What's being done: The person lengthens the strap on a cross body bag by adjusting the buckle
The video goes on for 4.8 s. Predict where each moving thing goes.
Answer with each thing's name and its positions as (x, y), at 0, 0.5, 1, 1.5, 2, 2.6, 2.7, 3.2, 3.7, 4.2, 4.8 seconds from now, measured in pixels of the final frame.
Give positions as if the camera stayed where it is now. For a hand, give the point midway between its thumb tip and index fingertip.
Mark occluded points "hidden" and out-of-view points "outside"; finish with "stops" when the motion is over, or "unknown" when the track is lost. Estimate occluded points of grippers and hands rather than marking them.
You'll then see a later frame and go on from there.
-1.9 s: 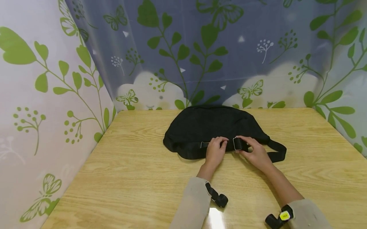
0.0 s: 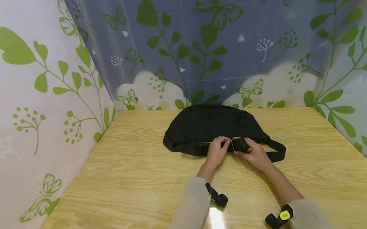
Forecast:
left hand: (228, 139) (227, 139) (234, 142) (233, 143) stops
right hand: (233, 145) (234, 144) (235, 144) (236, 145) (238, 145) (241, 143) (242, 142) (245, 140) (236, 143) (239, 142) (246, 139)

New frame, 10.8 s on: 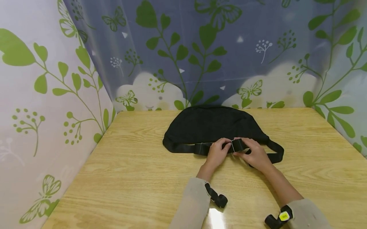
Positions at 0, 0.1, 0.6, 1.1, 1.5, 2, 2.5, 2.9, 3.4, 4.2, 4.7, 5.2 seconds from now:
left hand: (229, 141) (229, 141) (228, 142) (235, 144) (235, 147) (235, 148) (235, 148) (235, 149) (236, 149) (235, 147) (220, 145) (209, 147)
right hand: (232, 145) (232, 145) (234, 146) (235, 146) (235, 145) (239, 144) (243, 143) (236, 144) (244, 142) (232, 147) (235, 147) (243, 148)

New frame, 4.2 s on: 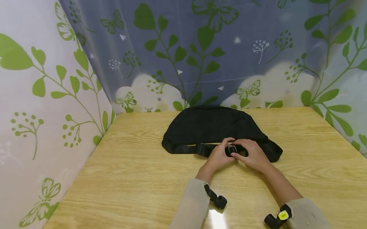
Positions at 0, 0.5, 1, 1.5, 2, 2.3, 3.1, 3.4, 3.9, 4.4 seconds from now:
left hand: (233, 147) (218, 145) (208, 147) (207, 150) (198, 156) (195, 161) (196, 157) (233, 174) (238, 188) (227, 226)
right hand: (231, 147) (234, 147) (242, 148) (246, 150) (242, 156) (234, 164) (226, 159) (247, 132) (249, 133) (250, 132)

